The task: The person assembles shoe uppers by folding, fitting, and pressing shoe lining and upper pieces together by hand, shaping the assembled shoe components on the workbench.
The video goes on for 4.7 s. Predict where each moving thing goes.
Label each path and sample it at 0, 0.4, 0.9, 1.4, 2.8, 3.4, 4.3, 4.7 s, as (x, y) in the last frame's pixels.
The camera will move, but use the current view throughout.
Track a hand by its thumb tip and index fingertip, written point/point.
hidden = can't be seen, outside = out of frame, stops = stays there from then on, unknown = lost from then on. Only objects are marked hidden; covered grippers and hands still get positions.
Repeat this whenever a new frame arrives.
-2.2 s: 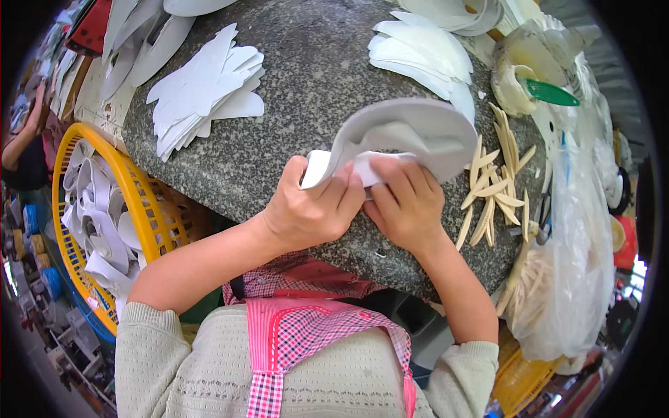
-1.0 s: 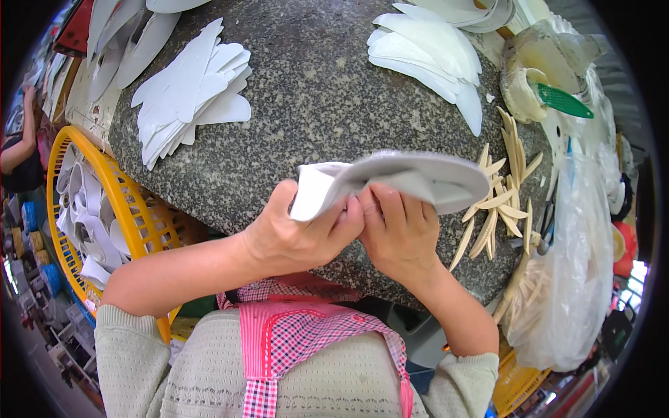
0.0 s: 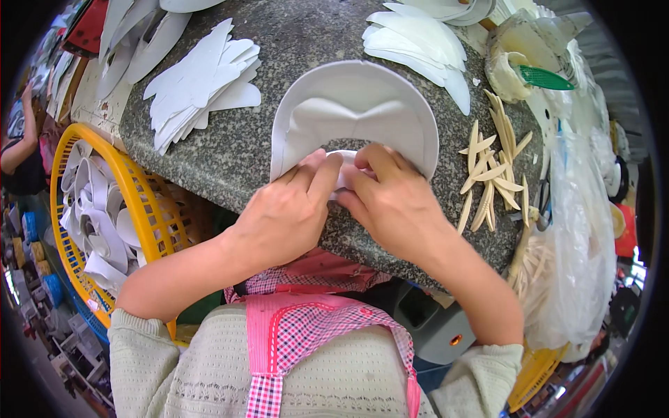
white shoe upper with rhinestone bow: (353, 115) (340, 138) (348, 153) (342, 168) (319, 132) (322, 140) (319, 136) (330, 155)
left hand: (320, 197)/(333, 161) (319, 193)/(318, 171) (314, 196)/(317, 185) (309, 212)/(314, 199) (288, 210)/(298, 180) (309, 219)/(316, 188) (323, 194)/(324, 182) (314, 218)/(323, 195)
right hand: (356, 198)/(350, 173) (349, 182)/(356, 181) (345, 188)/(340, 167) (349, 205)/(336, 186) (332, 204)/(323, 189) (368, 175)/(358, 160) (362, 179)/(357, 171) (364, 191)/(346, 174)

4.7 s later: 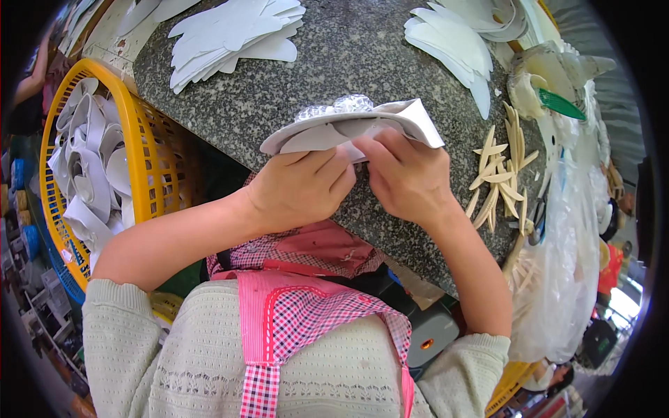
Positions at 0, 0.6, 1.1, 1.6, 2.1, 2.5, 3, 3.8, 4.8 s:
white shoe upper with rhinestone bow: (353, 125) (344, 117) (343, 89) (335, 96) (367, 115) (372, 123) (365, 127) (385, 126) (374, 145)
left hand: (325, 185)/(339, 163) (305, 178)/(324, 141) (306, 150)/(330, 118) (299, 157)/(314, 142) (353, 161)/(361, 138) (336, 143)/(354, 133) (345, 126)/(352, 121) (349, 188)/(373, 174) (313, 174)/(320, 160)
right hand: (378, 168)/(366, 146) (380, 170)/(362, 130) (415, 149)/(413, 132) (346, 180)/(348, 156) (374, 155)/(380, 153) (371, 162)/(378, 149) (369, 155)/(378, 149) (397, 192)/(398, 177) (386, 204)/(382, 193)

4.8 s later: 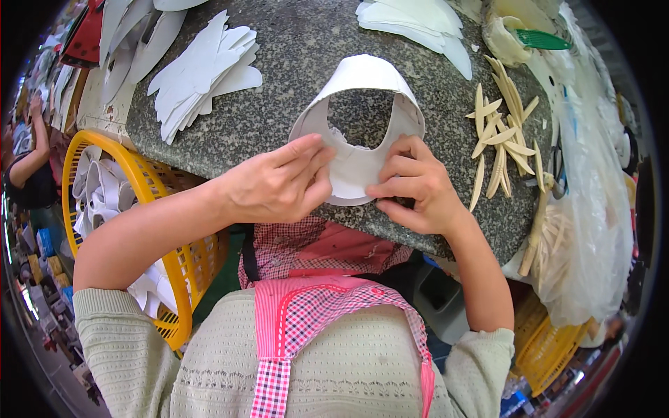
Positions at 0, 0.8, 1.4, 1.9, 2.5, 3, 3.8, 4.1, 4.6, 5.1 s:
white shoe upper with rhinestone bow: (358, 141) (356, 136) (352, 132) (351, 126) (372, 131) (374, 126) (364, 118) (374, 114) (373, 112) (361, 109)
left hand: (307, 185)/(310, 170) (285, 164)/(313, 146) (290, 159)/(314, 141) (264, 120)/(302, 112) (314, 148)/(345, 132) (328, 155)/(346, 136) (320, 169)/(296, 150) (328, 176)/(314, 169) (319, 168)/(322, 156) (317, 163)/(313, 160)
right hand: (387, 195)/(378, 185) (363, 203)/(351, 170) (358, 194)/(356, 161) (340, 228)/(322, 174) (444, 163)/(434, 129) (392, 165)/(392, 146) (343, 170)/(347, 161) (351, 170)/(352, 165) (344, 157)/(350, 155) (332, 150)/(341, 152)

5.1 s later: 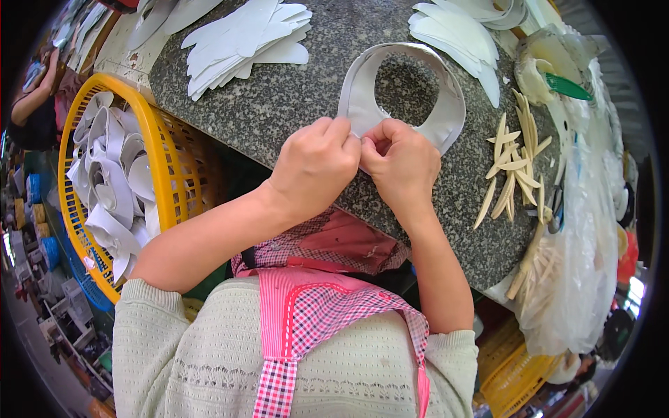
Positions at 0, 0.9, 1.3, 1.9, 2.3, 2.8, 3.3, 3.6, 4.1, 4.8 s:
white shoe upper with rhinestone bow: (400, 110) (401, 110) (401, 117) (399, 118) (410, 99) (404, 57) (420, 174) (405, 171) (454, 120) (469, 61)
left hand: (347, 151)/(343, 148) (345, 143)/(357, 133) (318, 104)/(315, 110) (321, 134)/(358, 112) (348, 125)/(389, 114) (383, 110)/(404, 85) (425, 140)/(430, 134) (417, 86)/(385, 91) (436, 155)/(433, 126) (444, 152)/(447, 126)
right hand: (363, 142)/(370, 146) (369, 141)/(373, 145) (368, 165)/(369, 155) (400, 198)/(391, 182) (452, 137)/(437, 120) (432, 119)/(450, 116) (496, 172)/(458, 162) (474, 210)/(428, 167) (508, 125)/(487, 100) (507, 181)/(506, 134)

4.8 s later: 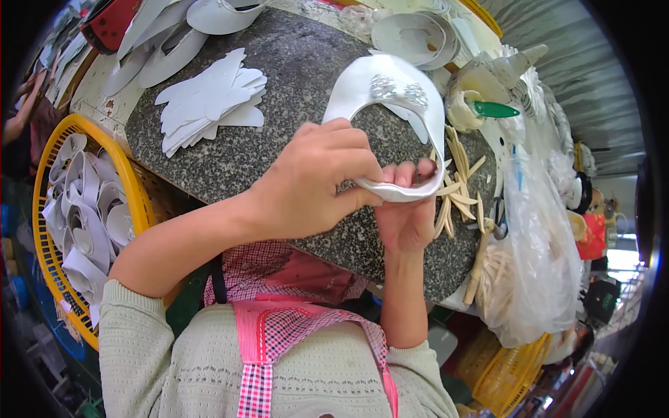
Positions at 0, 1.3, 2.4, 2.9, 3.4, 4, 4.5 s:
white shoe upper with rhinestone bow: (387, 120) (377, 159) (390, 171) (464, 152) (435, 134) (446, 176) (441, 177)
left hand: (370, 193)/(370, 174) (370, 191)/(371, 166) (380, 189)/(377, 175) (347, 216)/(378, 201) (338, 205)/(352, 196) (350, 169)/(339, 181) (357, 156)/(346, 171)
right hand: (423, 206)/(423, 170) (408, 160)/(408, 138) (421, 207)/(424, 145) (432, 238)/(408, 241) (427, 218)/(398, 225) (363, 211)/(373, 207) (349, 202)/(364, 199)

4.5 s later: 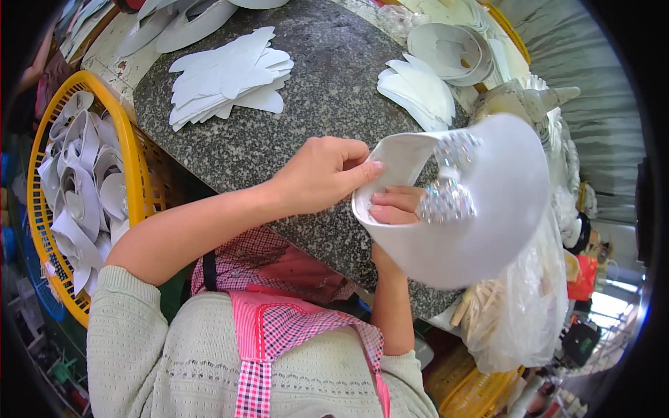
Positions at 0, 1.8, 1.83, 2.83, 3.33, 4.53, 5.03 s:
white shoe upper with rhinestone bow: (455, 199) (427, 48) (436, 46) stops
white shoe upper with loose lining: outside outside outside (343, 57) (366, 185) (359, 197) (359, 197)
flat white crescent stiffener piece: hidden hidden hidden hidden hidden (422, 101) (446, 177)
left hand: (378, 164)/(362, 177) (341, 52)/(344, 43) (331, 49)/(335, 39) outside (362, 158)/(381, 124) (387, 92)/(409, 85) (434, 190)/(477, 153)
right hand: (360, 209)/(377, 210) (461, 37)/(463, 31) (470, 39)/(473, 31) (403, 66)/(392, 61) (407, 166)/(392, 168) (507, 94)/(508, 93) (474, 220)/(474, 208)

